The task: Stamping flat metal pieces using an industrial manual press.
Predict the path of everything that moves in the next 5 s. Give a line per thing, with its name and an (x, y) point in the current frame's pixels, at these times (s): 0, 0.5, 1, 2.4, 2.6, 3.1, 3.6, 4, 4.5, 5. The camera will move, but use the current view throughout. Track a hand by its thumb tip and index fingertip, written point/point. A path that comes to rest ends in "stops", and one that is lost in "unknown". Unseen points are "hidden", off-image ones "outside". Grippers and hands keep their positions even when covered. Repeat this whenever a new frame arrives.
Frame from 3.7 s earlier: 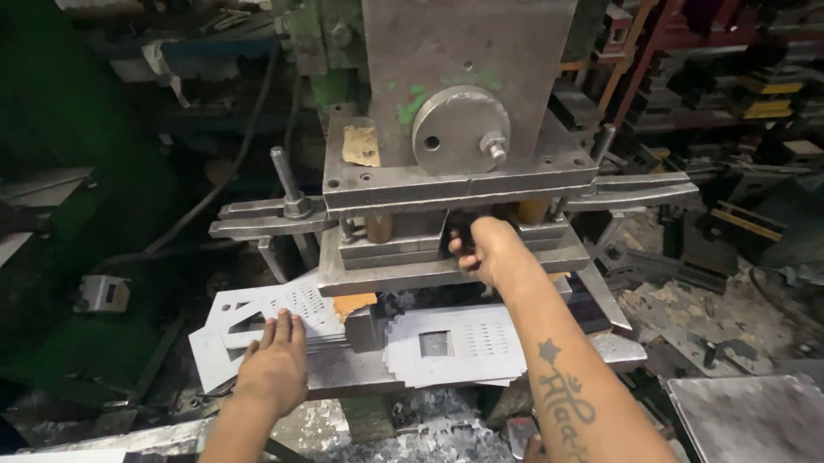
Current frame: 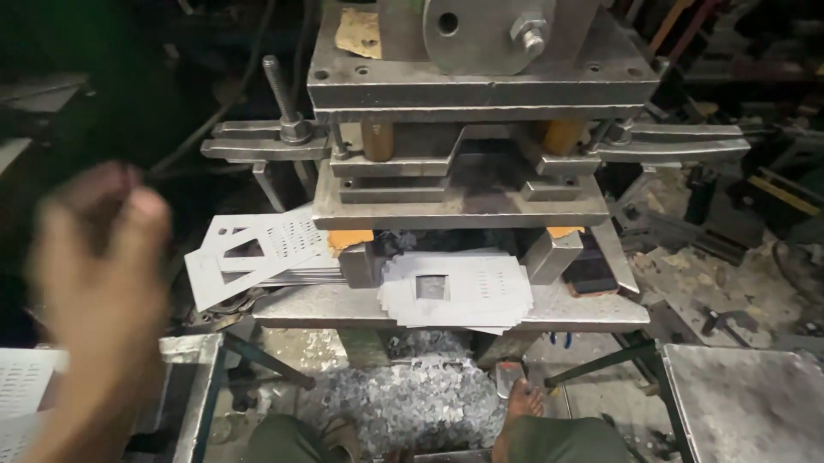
slotted metal plate with square window: (261, 253) (233, 264) (445, 239) (492, 161) (492, 158) (489, 161) (461, 283) (462, 290) stops
slotted metal plate with square window: hidden hidden (273, 241) (273, 241) (273, 241) (273, 241) (273, 241) (273, 241) (237, 250) (463, 237)
left hand: (212, 162)/(149, 167) (165, 332)/(169, 324) (334, 275)/(353, 276) (325, 306)/(313, 242) (325, 304)/(313, 241) (322, 298)/(311, 240) (208, 261)/(191, 267) (194, 260)/(196, 277) (168, 304)/(175, 301) (368, 271)/(377, 270)

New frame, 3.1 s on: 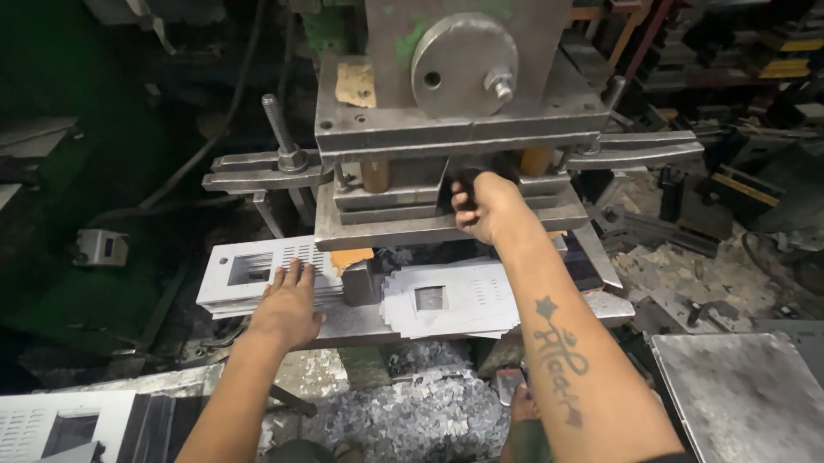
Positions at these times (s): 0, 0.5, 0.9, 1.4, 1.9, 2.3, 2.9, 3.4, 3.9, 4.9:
slotted metal plate with square window: (466, 175) (451, 290) (453, 296) (453, 296) (453, 296) (453, 296) (453, 296) (453, 296) (453, 296) hidden
slotted metal plate with square window: (269, 266) (269, 266) (269, 266) (234, 279) (450, 247) (468, 170) (467, 169) (467, 169) (464, 177) (456, 299)
left hand: (320, 319)/(304, 263) (204, 293)/(187, 301) (189, 294)/(193, 311) (169, 339)/(175, 335) (364, 287)/(372, 285) (371, 255)/(381, 248) (312, 320)/(279, 262) (311, 321)/(282, 261) (306, 320)/(282, 263) (209, 305)/(183, 308)
right hand: (462, 179)/(462, 184) (488, 322)/(476, 335) (483, 352)/(468, 370) (492, 383)/(477, 398) (465, 309)/(454, 294) (463, 186)/(452, 193) (469, 194)/(460, 189) (463, 191)/(453, 190) (468, 195)/(458, 190) (485, 338)/(474, 358)

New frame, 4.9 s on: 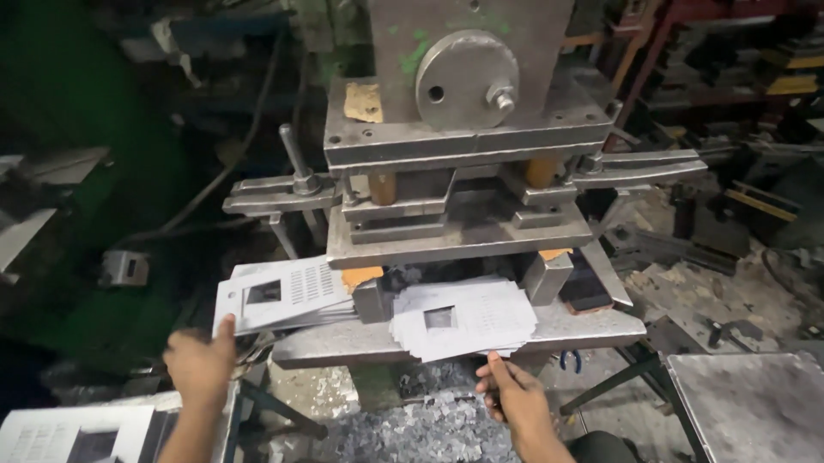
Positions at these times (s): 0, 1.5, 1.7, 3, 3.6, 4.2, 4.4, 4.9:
slotted metal plate with square window: (283, 291) (477, 187) (473, 183) (471, 191) (467, 193) (470, 308) (461, 313) (462, 317)
slotted metal plate with square window: hidden (279, 299) (279, 299) (279, 299) (279, 299) (272, 300) (255, 307) (321, 293)
left hand: (229, 322)/(204, 325) (358, 274)/(373, 269) (303, 293)/(295, 284) (306, 342)/(283, 297) (300, 343)/(283, 299) (216, 347)/(226, 352) (182, 356)/(199, 358) (236, 342)/(241, 336)
right hand: (494, 356)/(483, 376) (461, 211)/(454, 221) (464, 208)/(455, 218) (471, 210)/(462, 208) (466, 203)/(459, 201) (491, 325)/(487, 333) (486, 330)/(477, 348) (475, 348)/(461, 360)

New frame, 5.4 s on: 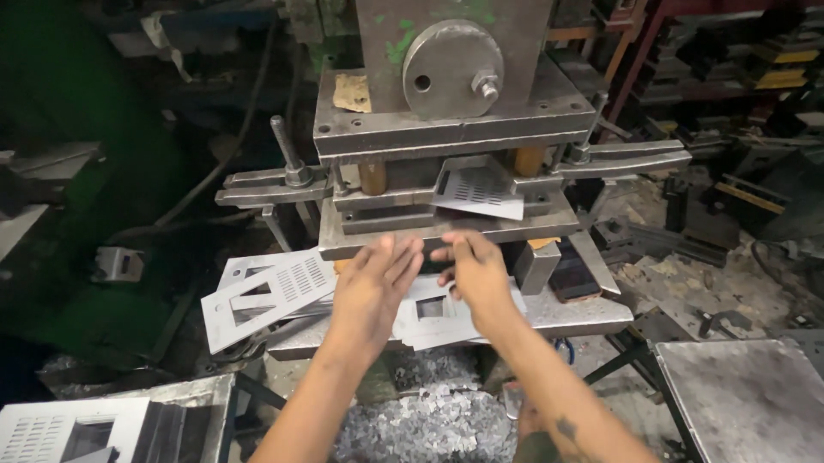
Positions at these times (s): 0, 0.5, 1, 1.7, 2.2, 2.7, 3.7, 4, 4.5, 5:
slotted metal plate with square window: (471, 190) (467, 180) (463, 180) (463, 181) (460, 190) (459, 246) (451, 304) stops
slotted metal plate with square window: (270, 297) (270, 297) (270, 297) (270, 297) (270, 297) (270, 297) (449, 241) (467, 193) (467, 180) (465, 183)
left hand: (379, 243)/(397, 243) (304, 317)/(280, 287) (307, 343)/(280, 290) (308, 340)/(280, 289) (307, 341)/(278, 289) (248, 325)/(205, 318) (364, 266)/(382, 271) (375, 254)/(390, 253) (301, 318)/(276, 294) (309, 350)/(278, 294)
right hand: (456, 241)/(443, 241) (475, 202)/(465, 198) (469, 205)/(457, 200) (463, 202)/(455, 207) (465, 206)/(452, 206) (497, 268)/(487, 277) (485, 303)/(462, 309) (463, 257)/(446, 255) (460, 201)/(457, 207) (469, 202)/(458, 200)

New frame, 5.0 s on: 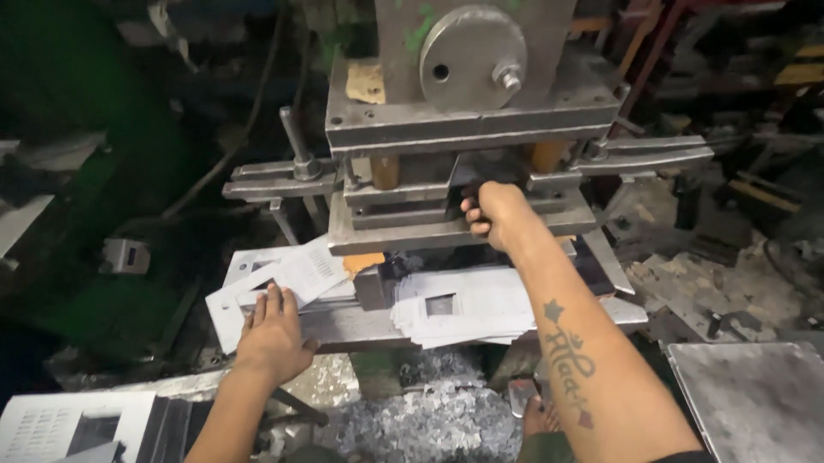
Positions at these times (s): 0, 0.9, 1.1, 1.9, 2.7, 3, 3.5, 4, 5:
slotted metal plate with square window: (476, 175) (476, 175) (476, 176) (458, 208) (467, 300) stops
slotted metal plate with square window: (276, 284) (276, 284) (276, 284) (276, 284) (254, 255) (287, 279) (324, 326) (485, 232) (480, 169)
left hand: (314, 344)/(283, 287) (315, 345)/(282, 285) (315, 345)/(282, 286) (285, 334)/(282, 285) (227, 298)/(237, 274) (261, 322)/(270, 300) (294, 367)/(315, 321) (337, 297)/(304, 239) (320, 325)/(305, 276)
right hand: (480, 195)/(469, 193) (477, 195)/(468, 195) (475, 194)/(467, 195) (488, 224)/(484, 233) (488, 358)/(476, 375) (504, 362)/(490, 381) (424, 391)/(394, 398) (516, 249)/(504, 248) (481, 191)/(468, 188)

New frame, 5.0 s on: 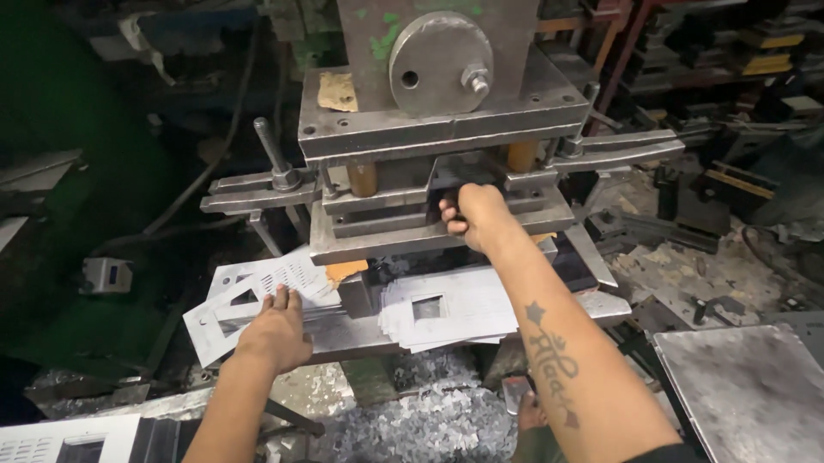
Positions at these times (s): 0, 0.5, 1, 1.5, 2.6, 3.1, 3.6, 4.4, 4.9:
slotted metal plate with square window: (456, 179) (452, 182) (449, 187) (453, 185) (447, 306) stops
slotted metal plate with square window: (257, 302) (257, 302) (257, 302) (257, 302) (378, 340) (448, 244) (456, 181) stops
left hand: (306, 341)/(289, 292) (309, 341)/(288, 292) (307, 339)/(288, 292) (300, 339)/(289, 293) (384, 400)/(392, 352) (306, 338)/(288, 288) stops
right hand: (459, 199)/(446, 197) (450, 207)/(441, 204) (450, 204)/(441, 202) (451, 201)/(448, 206) (424, 346)/(411, 346) (504, 259)/(490, 254) (445, 215)/(435, 223) (452, 202)/(438, 203) (451, 201)/(438, 203)

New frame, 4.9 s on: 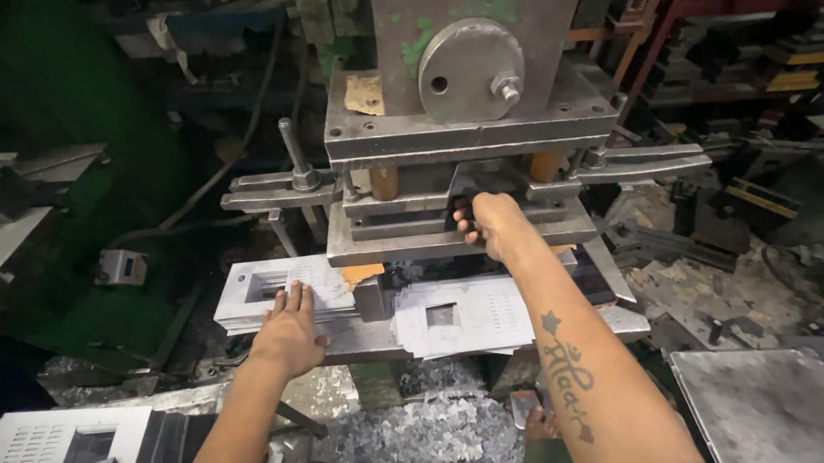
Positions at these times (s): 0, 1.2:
slotted metal plate with square window: (476, 185) (468, 309)
left hand: (322, 341)/(302, 285) (273, 317)/(272, 287)
right hand: (473, 205)/(459, 207) (500, 337)/(488, 348)

